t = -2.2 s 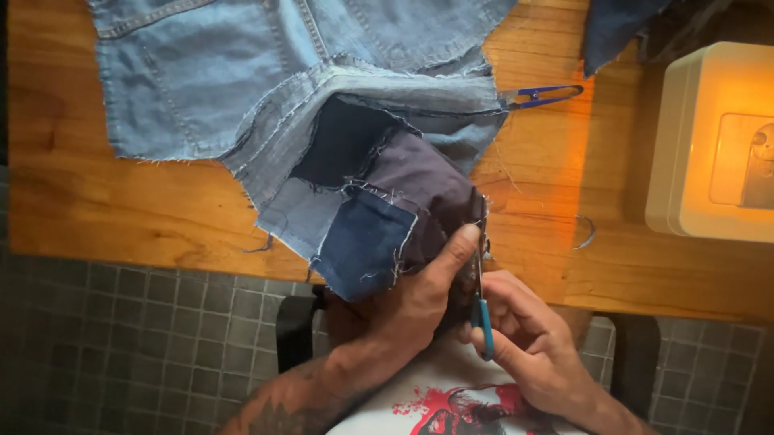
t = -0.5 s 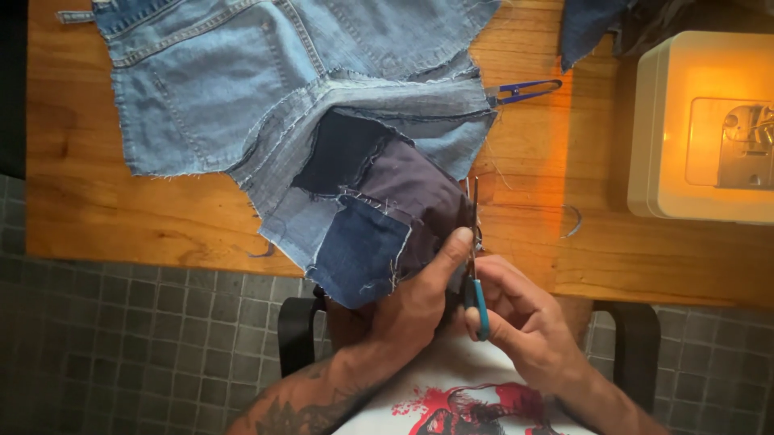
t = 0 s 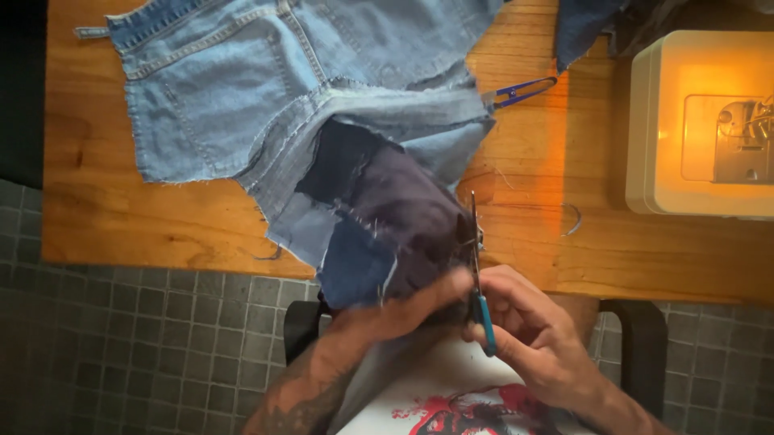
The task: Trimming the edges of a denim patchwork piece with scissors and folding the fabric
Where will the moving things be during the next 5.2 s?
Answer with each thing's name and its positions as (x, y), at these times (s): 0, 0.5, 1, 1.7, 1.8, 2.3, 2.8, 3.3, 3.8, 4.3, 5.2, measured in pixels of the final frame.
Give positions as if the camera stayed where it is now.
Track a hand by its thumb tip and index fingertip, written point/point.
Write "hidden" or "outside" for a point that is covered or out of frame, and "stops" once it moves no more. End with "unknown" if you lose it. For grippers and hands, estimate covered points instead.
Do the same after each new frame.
denim patchwork garment: (339, 163) (340, 157) (352, 139) (358, 143) (352, 145) (360, 140) (364, 136) (363, 138) (365, 137) (364, 141) (360, 159)
blue-handled scissors: (476, 280) (498, 293) (503, 272) (507, 256) (508, 251) (505, 238) (511, 248) (502, 228) (510, 233) (504, 251) (498, 270)
left hand: (459, 276)/(434, 245) (386, 196)/(385, 186) (248, 119)/(334, 134) (404, 222)/(353, 199) (406, 222)/(321, 225) (405, 215)/(383, 203) (399, 206)/(364, 211) (395, 208)/(387, 187) (400, 211)/(349, 220) (395, 213)/(333, 217) (461, 245)/(467, 218)
right hand: (476, 333)/(463, 286) (506, 353)/(480, 304) (510, 322)/(487, 281) (512, 296)/(499, 258) (509, 294)/(496, 256) (514, 289)/(495, 248) (516, 299)/(502, 257) (511, 271)/(496, 228) (521, 283)/(505, 243) (516, 299)/(499, 262) (507, 323)/(488, 279)

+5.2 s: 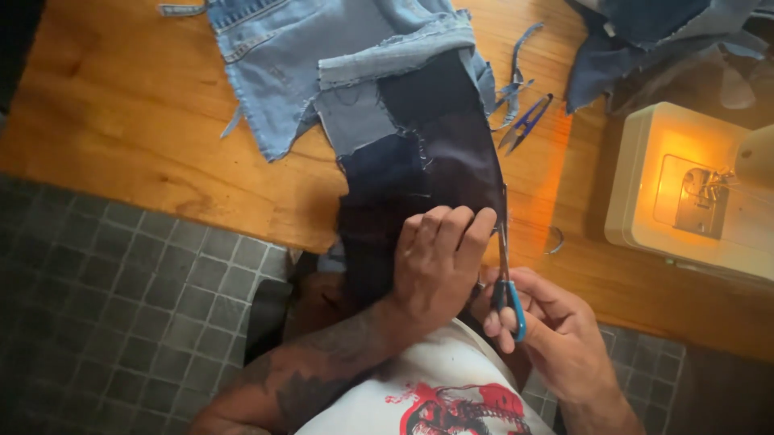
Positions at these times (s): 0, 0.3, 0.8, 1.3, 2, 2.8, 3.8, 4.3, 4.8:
denim patchwork garment: (405, 135) (408, 133) (407, 135) (405, 133) (406, 132) (448, 128) (405, 124) (418, 112) (417, 107)
blue-handled scissors: (503, 268) (508, 252) (491, 249) (485, 242) (503, 217) (534, 161) (575, 168) (635, 219) (635, 219)
left hand: (480, 235)/(491, 212) (495, 242)/(498, 219) (491, 242)/(497, 221) (491, 240)/(496, 223) (483, 234)/(493, 220) (458, 105)/(448, 107) (338, 67)/(318, 86) outside (398, 29)/outside
right hand: (506, 317)/(490, 277) (497, 306)/(488, 274) (502, 310)/(492, 273) (505, 308)/(495, 265) (507, 282)/(509, 241) (513, 238)/(511, 189) (537, 216)/(534, 194) (482, 225)/(478, 211) (478, 201)/(482, 178)

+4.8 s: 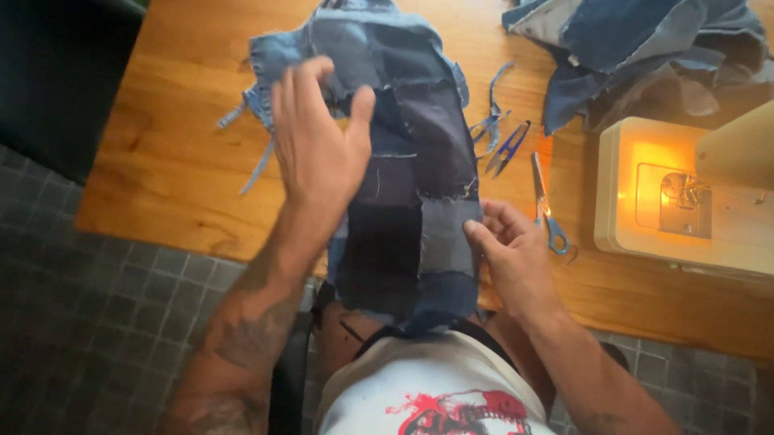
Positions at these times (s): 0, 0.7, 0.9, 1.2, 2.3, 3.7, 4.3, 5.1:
denim patchwork garment: (399, 151) (403, 160) (407, 197) (410, 178) (403, 165) stops
purple thread snips: (509, 147) (500, 161) (520, 144) (503, 173) (484, 176) (487, 182) (488, 176) (485, 163)
left hand: (373, 94)/(332, 71) (404, 153)/(339, 108) (455, 169)/(458, 117) (468, 180)/(490, 142) (463, 169)/(498, 144) (475, 175)/(475, 168) (468, 181)/(487, 161) (467, 175)/(489, 159)
right hand: (466, 226)/(468, 206) (518, 172)/(518, 167) (524, 159)/(530, 156) (513, 185)/(496, 178) (487, 186)/(479, 183) (488, 190)/(478, 185) (488, 187)/(480, 182) (485, 176)/(477, 165)

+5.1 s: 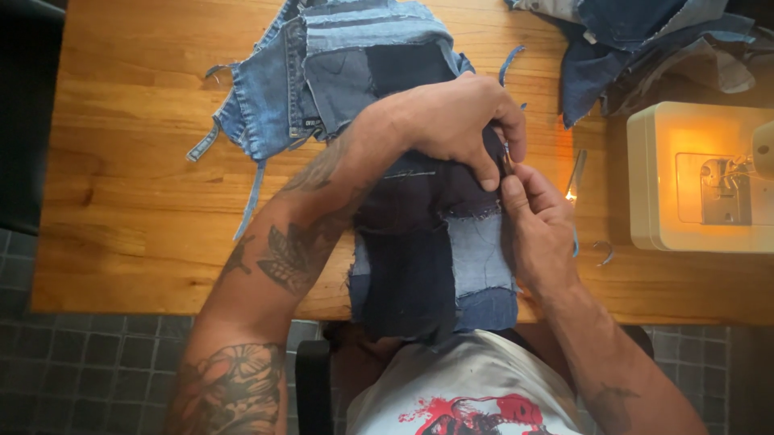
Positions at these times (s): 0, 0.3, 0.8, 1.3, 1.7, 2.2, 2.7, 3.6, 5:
denim patchwork garment: (409, 173) (408, 173) (410, 174) (409, 175) (409, 174) (409, 175) (408, 175) (409, 175) (426, 195)
purple thread snips: (507, 167) (503, 162) (507, 162) (508, 162) (509, 163) (510, 168) (508, 159) (513, 157) (528, 224)
left hand: (488, 183)/(510, 162) (489, 184)/(512, 163) (490, 183)/(514, 161) (492, 183)/(516, 161) (492, 186)/(515, 163) (492, 187)/(519, 158) (490, 188)/(526, 151) (491, 190)/(530, 148) (506, 209)/(504, 194)
right hand: (507, 181)/(494, 166) (506, 173)/(490, 173) (508, 173)/(493, 171) (508, 172)/(496, 179) (508, 172)/(500, 180) (513, 180)/(503, 182) (510, 167)/(499, 177) (516, 165)/(504, 172) (529, 231)/(517, 217)

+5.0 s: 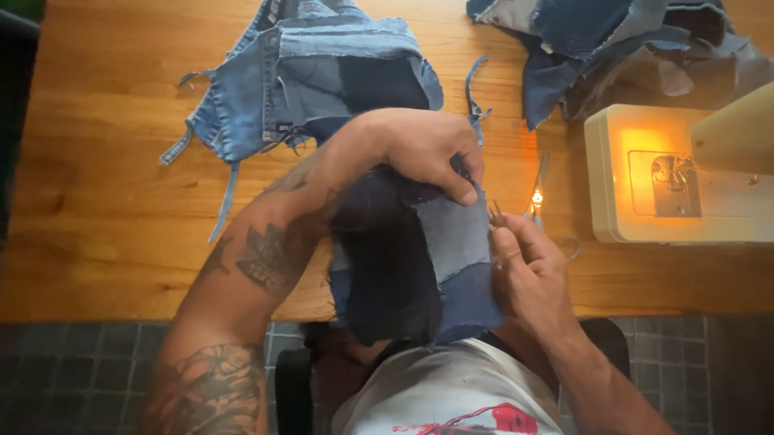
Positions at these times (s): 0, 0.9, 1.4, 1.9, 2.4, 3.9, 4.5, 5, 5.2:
purple thread snips: (498, 220) (494, 213) (498, 215) (495, 208) (495, 208) (521, 208) (505, 242) (494, 230) (489, 242)
left hand: (476, 205)/(475, 191) (482, 204)/(480, 194) (484, 204)/(484, 193) (484, 204)/(482, 189) (485, 204)/(482, 193) (484, 199)/(482, 189) (473, 162)/(480, 174) (479, 211)/(476, 198) (485, 209)/(481, 197)
right hand: (499, 226)/(488, 213) (501, 218)/(489, 213) (503, 221)/(491, 214) (500, 215)/(489, 209) (501, 214)/(490, 210) (520, 218)/(506, 208) (509, 254)/(504, 238) (494, 239)/(491, 223) (492, 254)/(489, 234)

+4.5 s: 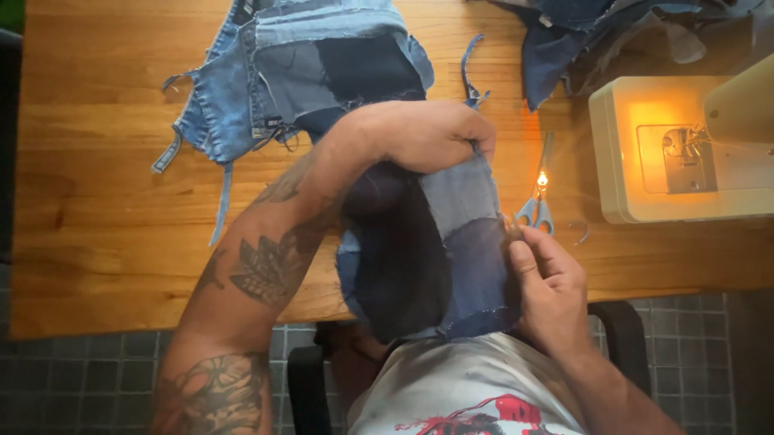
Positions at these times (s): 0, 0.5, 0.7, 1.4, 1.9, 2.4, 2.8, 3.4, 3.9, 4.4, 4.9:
denim patchwork garment: (393, 181) (394, 185) (395, 183) (398, 149) (408, 184) (413, 184) (426, 152) (421, 163) stops
purple thread snips: (514, 231) (502, 219) (496, 233) (525, 230) (510, 256) (527, 245) (572, 251) (568, 224) (557, 222) (554, 221) (561, 219)
left hand: (476, 151)/(484, 162) (485, 202)/(481, 188) (490, 199)/(486, 187) (508, 242)/(482, 222) (493, 258)/(481, 271) (488, 253)/(487, 249) (536, 203)/(534, 216) (530, 215)/(518, 229) (531, 217)/(517, 231) (535, 226)/(525, 230) (541, 231)/(531, 239)
right hand: (519, 243)/(513, 227) (502, 229)/(498, 213) (500, 245)/(496, 224) (501, 239)/(498, 231) (488, 265)/(491, 231) (505, 254)/(508, 237) (562, 263)/(550, 229) (582, 234)/(564, 208) (573, 234)/(556, 208) (572, 235)/(554, 212) (579, 234)/(562, 207)

